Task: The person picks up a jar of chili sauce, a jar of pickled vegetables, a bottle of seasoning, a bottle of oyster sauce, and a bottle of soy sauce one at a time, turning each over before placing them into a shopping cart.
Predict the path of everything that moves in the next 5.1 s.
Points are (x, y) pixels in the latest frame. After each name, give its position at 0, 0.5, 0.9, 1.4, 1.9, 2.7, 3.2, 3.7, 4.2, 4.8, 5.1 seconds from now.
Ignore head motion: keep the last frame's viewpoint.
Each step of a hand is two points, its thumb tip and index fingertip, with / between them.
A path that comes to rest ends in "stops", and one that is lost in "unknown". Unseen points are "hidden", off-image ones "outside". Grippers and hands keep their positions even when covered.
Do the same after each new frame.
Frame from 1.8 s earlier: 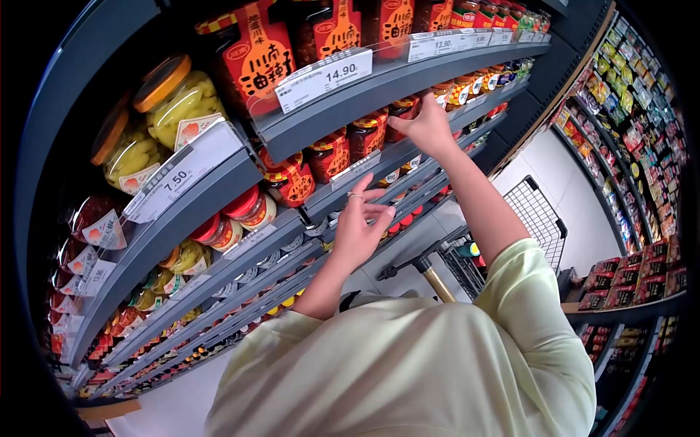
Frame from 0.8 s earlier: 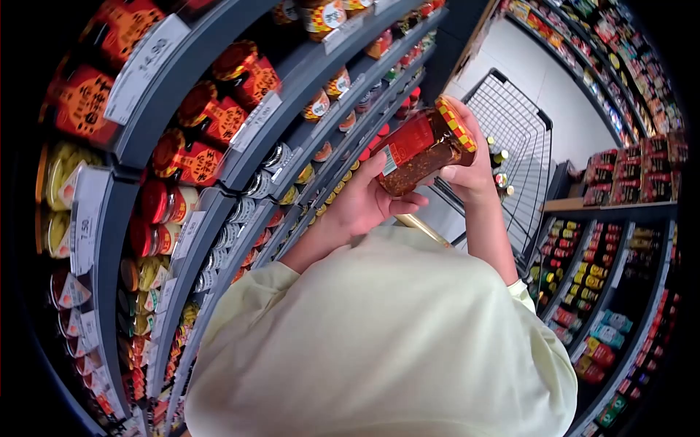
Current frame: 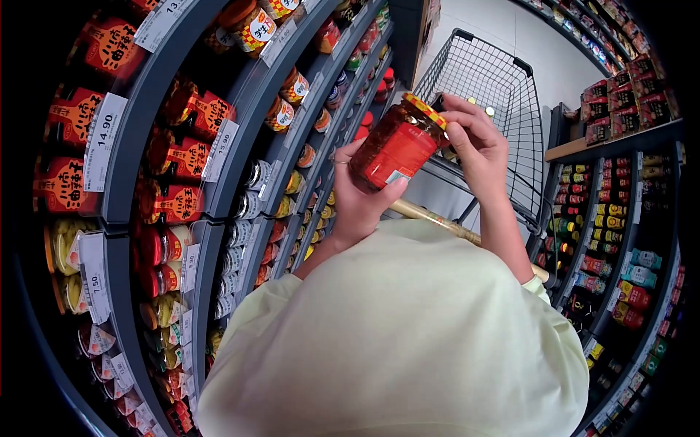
chili oil jar with yellow-red checkered lid: (398, 144) (428, 163) (433, 172) (430, 168) (434, 171) (433, 170) (434, 169) (437, 172) (427, 157) (431, 160) (417, 152)
left hand: (405, 182)/(373, 144) (415, 191)/(405, 160) (378, 185)/(412, 166) (423, 211)/(402, 157) (427, 214)/(405, 160) (426, 209)/(406, 163) (427, 211)/(406, 162) (433, 220)/(406, 159) (427, 209)/(395, 151) (425, 199)/(411, 162) (401, 187)/(396, 148)
right hand: (446, 129)/(441, 109) (455, 149)/(441, 118) (477, 182)/(449, 117) (447, 155)/(440, 116) (455, 140)/(442, 120) (456, 150)/(441, 123) (466, 153)/(447, 122) (485, 154)/(453, 122) (480, 151)/(459, 115) (441, 180)/(434, 140) (462, 165)/(441, 132)

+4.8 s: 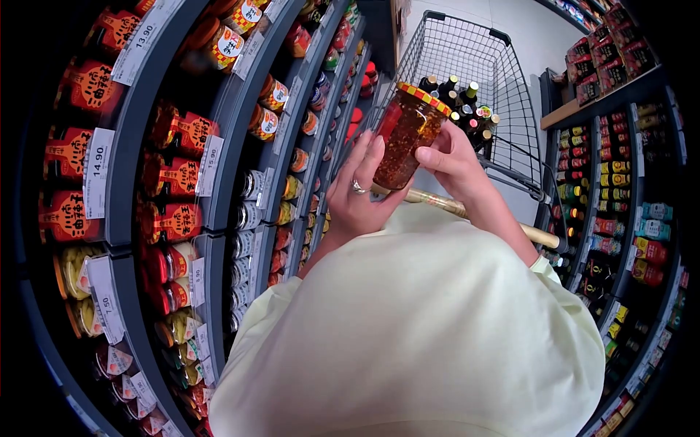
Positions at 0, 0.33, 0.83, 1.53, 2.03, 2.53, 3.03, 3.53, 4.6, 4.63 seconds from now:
chili oil jar with yellow-red checkered lid: (406, 137) (391, 132) (398, 132) (391, 132) (399, 133) (394, 130) (400, 128) (397, 123) (445, 153) (447, 153)
left hand: (408, 178)/(382, 141) (377, 167)/(371, 132) (349, 146)/(402, 148) (371, 152)/(379, 134) (382, 161)/(382, 132) (383, 154)/(378, 134) (388, 168)/(371, 123) (391, 170)/(366, 116) (433, 189)/(419, 128) (436, 190)/(420, 126)
right hand: (418, 154)/(407, 117) (436, 136)/(415, 109) (391, 142)/(392, 131) (422, 109)/(417, 93) (424, 108)/(420, 89) (429, 100)/(415, 87) (440, 113)/(419, 83) (434, 122)/(426, 71) (462, 151)/(462, 123) (464, 154)/(465, 126)

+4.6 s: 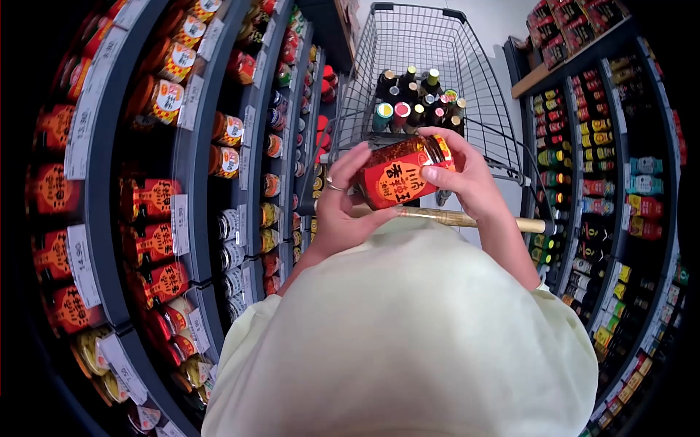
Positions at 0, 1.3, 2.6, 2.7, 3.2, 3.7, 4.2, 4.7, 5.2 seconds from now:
chili oil jar with yellow-red checkered lid: (405, 170) (445, 67) (431, 66) (431, 66) (431, 66) hidden hidden hidden hidden
wire shopping cart with gold handle: (422, 98) (422, 98) (422, 98) (416, 94) (418, 90) (424, 83) (430, 73) (438, 56) (443, 42)
left hand: (398, 213)/(369, 151) (364, 176)/(357, 157) (376, 185)/(369, 167) (380, 178)/(372, 161) (392, 168)/(386, 158) (365, 197)/(373, 176) (369, 161)/(371, 154) (383, 130)/(382, 125) (390, 102)/(389, 97)
right hand: (421, 172)/(420, 135) (443, 72)/(448, 62) (476, 82)/(460, 68) (491, 93)/(480, 81) (514, 222)/(526, 198) (535, 204)/(533, 188) (535, 182)/(535, 166) (545, 151)/(542, 133) (546, 128)/(545, 112)

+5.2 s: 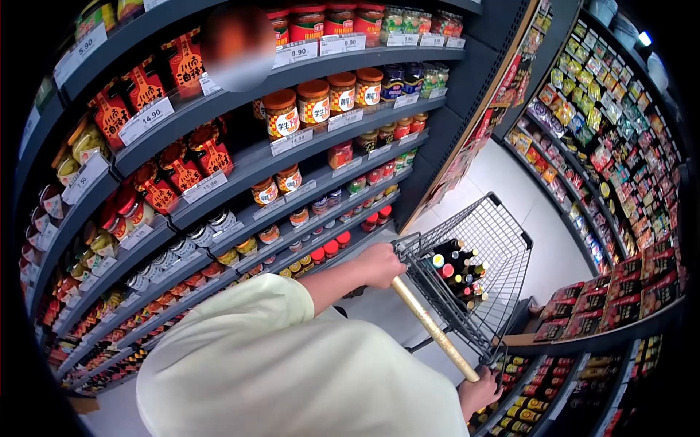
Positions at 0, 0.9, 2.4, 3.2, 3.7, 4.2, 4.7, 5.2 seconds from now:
chili sauce jar with red lid and red-green label: (369, 24) (369, 24) (369, 24) (372, 15) (397, 15) (437, 149) (447, 190) (447, 203)
wire shopping cart with gold handle: (465, 271) (465, 251) (484, 232) stops
left hand: (387, 278)/(390, 275) (395, 252)/(398, 248) (408, 157)/(418, 118) (378, 60)/(367, 31) (396, 70)/(389, 43) (410, 155)/(402, 142) (432, 197)/(425, 194) (434, 199)/(435, 160)
right hand: (474, 381)/(485, 370) (477, 357)/(486, 355) (431, 113)/(429, 91) (364, 14)/outside (403, 17)/(423, 5) (463, 139)/(470, 130) (475, 177)/(474, 173) (473, 186)/(470, 183)

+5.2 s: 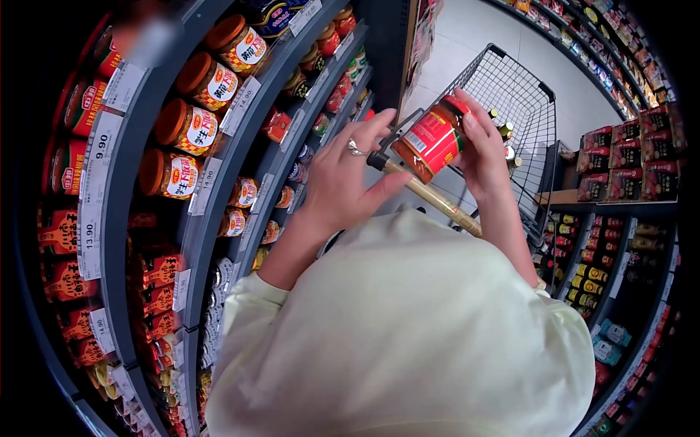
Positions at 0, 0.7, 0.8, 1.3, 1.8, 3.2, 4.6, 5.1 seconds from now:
chili sauce jar with red lid and red-green label: (433, 139) (420, 145) (418, 147) (409, 146) (405, 143) (411, 147) (422, 147) (422, 149)
left hand: (410, 181)/(384, 109) (400, 173)/(401, 144) (395, 169)/(398, 144) (388, 169)/(391, 142) (402, 186)/(380, 138) (408, 183)/(385, 141) (411, 180)/(393, 138) (392, 161)/(398, 148)
right hand: (465, 113)/(456, 95) (463, 113)/(435, 101) (462, 111)/(433, 106) (446, 113)/(426, 108) (452, 114)/(419, 106) (438, 121)/(424, 116) (448, 123)/(431, 113) (447, 129)/(432, 112)

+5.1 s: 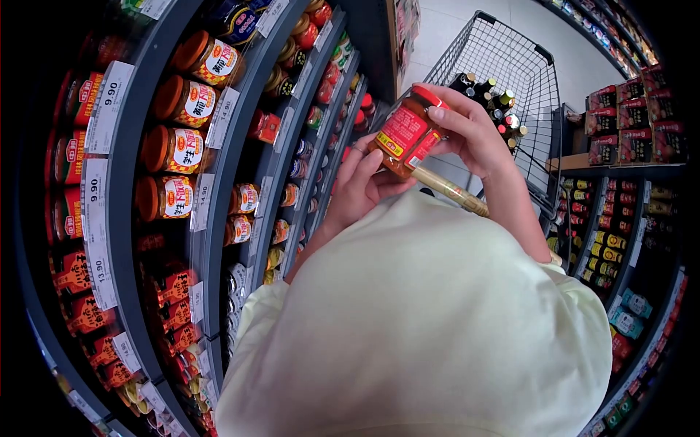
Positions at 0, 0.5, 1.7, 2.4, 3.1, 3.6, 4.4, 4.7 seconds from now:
chili sauce jar with red lid and red-green label: (410, 132) (406, 134) (504, 130) (495, 68) (463, 77) (463, 80) hidden hidden
wire shopping cart with gold handle: (493, 107) (493, 107) (493, 107) (493, 107) (493, 107) (493, 107) (472, 106) (484, 104)
left hand: (376, 151)/(385, 134) (403, 170)/(385, 133) (449, 163)/(455, 98) (449, 169)/(446, 135) (430, 167)/(433, 149) (436, 163)/(432, 145) (451, 164)/(445, 132) (453, 165)/(441, 140)
right hand: (430, 109)/(415, 92) (431, 127)/(413, 88) (531, 147)/(524, 103) (491, 64)/(506, 69) (457, 78)/(470, 74) (457, 85)/(467, 76) (501, 98)/(504, 104) (506, 142)/(510, 148)

